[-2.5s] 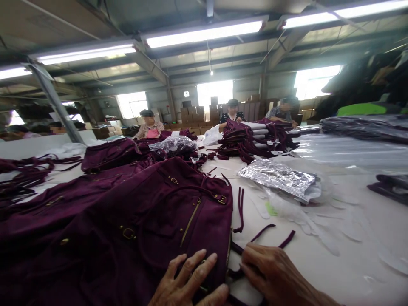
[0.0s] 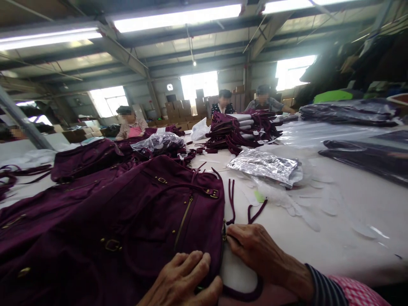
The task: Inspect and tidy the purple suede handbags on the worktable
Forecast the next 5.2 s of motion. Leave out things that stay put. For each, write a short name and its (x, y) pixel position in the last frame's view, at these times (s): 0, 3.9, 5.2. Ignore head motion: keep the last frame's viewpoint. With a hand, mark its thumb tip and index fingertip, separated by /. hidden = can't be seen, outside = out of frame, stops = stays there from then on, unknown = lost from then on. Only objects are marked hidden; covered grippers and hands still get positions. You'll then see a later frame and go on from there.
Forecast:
purple suede handbag: hidden (42, 214) outside
left hand: (208, 290)/(221, 281) (43, 195)/(44, 195) outside

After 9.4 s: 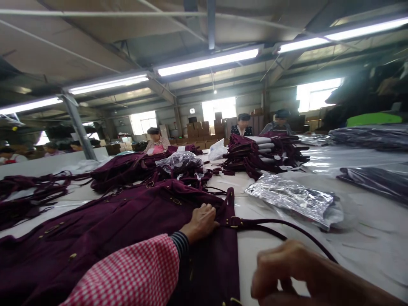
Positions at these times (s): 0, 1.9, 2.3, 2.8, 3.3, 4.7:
purple suede handbag: (140, 234) (170, 232) (157, 241) (149, 236) (143, 231) (153, 204)
left hand: (216, 223)/(214, 218) (159, 237)/(157, 219) (235, 277)/(250, 286) (200, 244)/(206, 247) (203, 246)/(214, 251) (218, 181)/(215, 186)
right hand: (265, 285)/(260, 284) (246, 240)/(243, 237) (246, 236)/(244, 238) (245, 236)/(245, 240) (235, 231)/(230, 224) (228, 207)/(223, 201)

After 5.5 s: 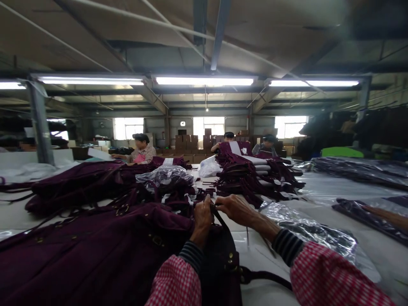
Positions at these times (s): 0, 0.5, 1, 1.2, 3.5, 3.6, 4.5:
purple suede handbag: (118, 255) (118, 254) (130, 256) (133, 253) (101, 284) (97, 286) outside
right hand: (219, 207)/(219, 208) (236, 229)/(231, 235) (243, 236)/(237, 236) (241, 237)/(235, 233) outside outside (216, 281)/(203, 276)

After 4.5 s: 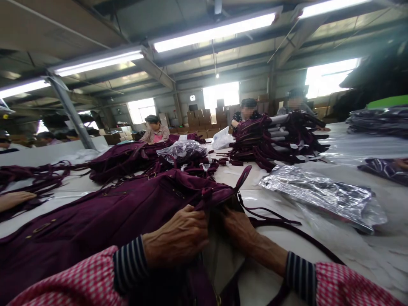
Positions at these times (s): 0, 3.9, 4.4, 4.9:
purple suede handbag: (118, 223) (164, 210) hidden hidden
small green tag: hidden (312, 224) (313, 229) (293, 236)
left hand: (207, 244)/(200, 248) (205, 233)/(216, 235) unknown
right hand: (228, 220)/(218, 217) (327, 226)/(321, 231) (324, 235)/(333, 244) (293, 228)/(297, 234)

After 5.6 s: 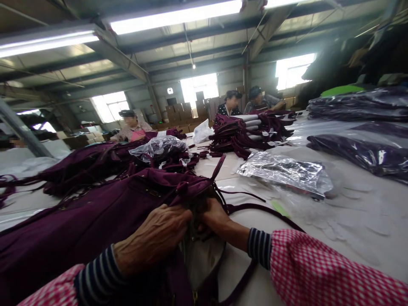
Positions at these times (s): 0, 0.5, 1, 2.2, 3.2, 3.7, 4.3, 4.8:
purple suede handbag: (108, 225) (93, 234) (91, 233) (78, 244) (71, 246) (84, 235) (156, 189) (161, 191)
right hand: (199, 219)/(195, 212) (202, 225)/(197, 228) (206, 224)/(200, 225) (203, 241)/(203, 242) (204, 223)/(197, 223) (205, 207)/(198, 203) (203, 208)/(201, 191) (205, 210)/(200, 196)

